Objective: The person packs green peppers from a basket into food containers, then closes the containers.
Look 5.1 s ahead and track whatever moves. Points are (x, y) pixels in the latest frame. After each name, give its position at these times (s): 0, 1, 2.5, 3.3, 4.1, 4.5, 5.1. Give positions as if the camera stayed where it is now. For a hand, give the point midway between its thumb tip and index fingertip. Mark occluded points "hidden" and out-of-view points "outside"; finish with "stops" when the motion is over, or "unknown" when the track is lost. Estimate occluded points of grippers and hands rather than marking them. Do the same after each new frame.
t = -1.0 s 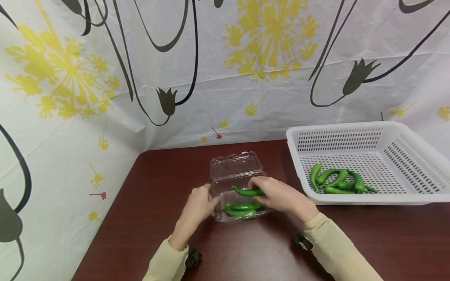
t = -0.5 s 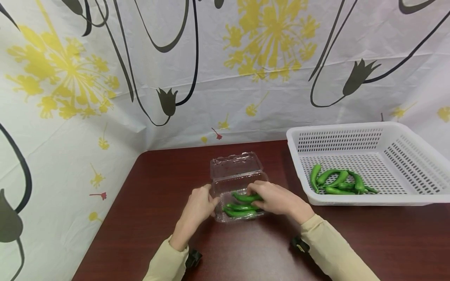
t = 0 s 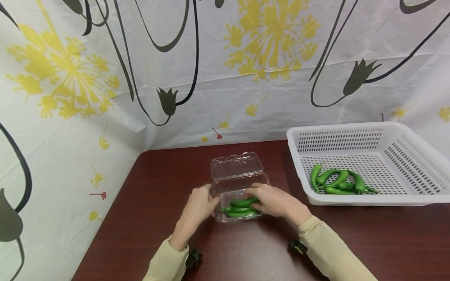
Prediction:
right hand: (252, 204) (252, 199) (268, 175) (295, 160) (315, 154) (322, 155) (328, 158)

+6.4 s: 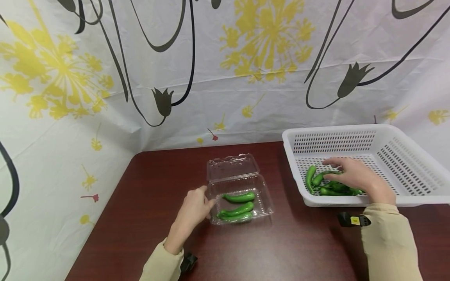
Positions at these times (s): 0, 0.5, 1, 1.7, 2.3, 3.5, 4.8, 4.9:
long green pepper: hidden hidden (332, 182) (324, 184) hidden (324, 167) (320, 160) (320, 159)
right hand: (327, 171) (328, 176) (331, 180) (335, 186) unknown

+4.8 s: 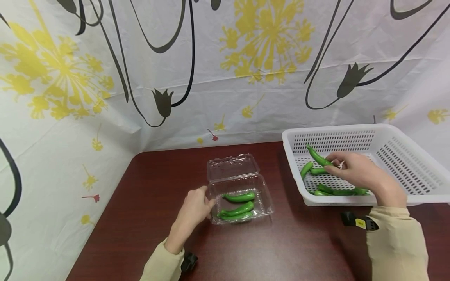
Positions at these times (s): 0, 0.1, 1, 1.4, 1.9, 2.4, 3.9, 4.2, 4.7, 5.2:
long green pepper: (320, 160) (319, 159) (309, 158) (301, 158) (291, 161) (281, 164) (256, 184) (253, 189) (250, 194) (247, 199)
right hand: (328, 167) (328, 166) (316, 167) (308, 168) (302, 170) (292, 172) (268, 188) (264, 192) (260, 198) (256, 203)

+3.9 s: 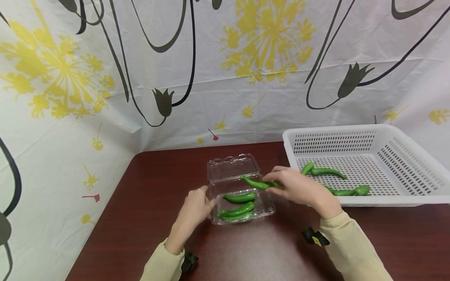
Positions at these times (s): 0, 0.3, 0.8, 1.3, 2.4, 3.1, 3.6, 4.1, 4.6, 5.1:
long green pepper: (257, 184) (254, 189) (250, 195) (247, 199) (242, 208) (240, 211) (240, 208) stops
right hand: (268, 188) (265, 192) (261, 198) (256, 203) (252, 210) (252, 213) (252, 212) (254, 206) (260, 197) (269, 186)

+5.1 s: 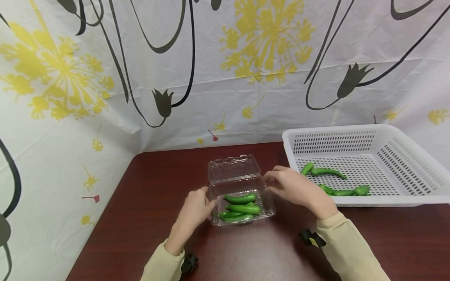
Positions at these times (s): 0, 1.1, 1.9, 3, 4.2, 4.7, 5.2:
right hand: (269, 187) (285, 175) (296, 171) (304, 172) (319, 176) (323, 179) (325, 185)

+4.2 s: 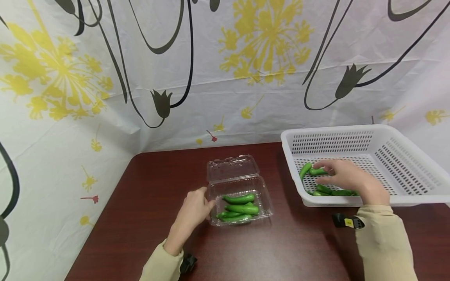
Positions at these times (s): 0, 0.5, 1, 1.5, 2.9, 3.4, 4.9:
green pepper with thin stem: (329, 190) (329, 190) (329, 189) (328, 189) (327, 186) (326, 177) (323, 164)
right hand: (318, 176) (322, 179) (323, 185) (326, 188) (324, 188) (324, 180) (320, 165)

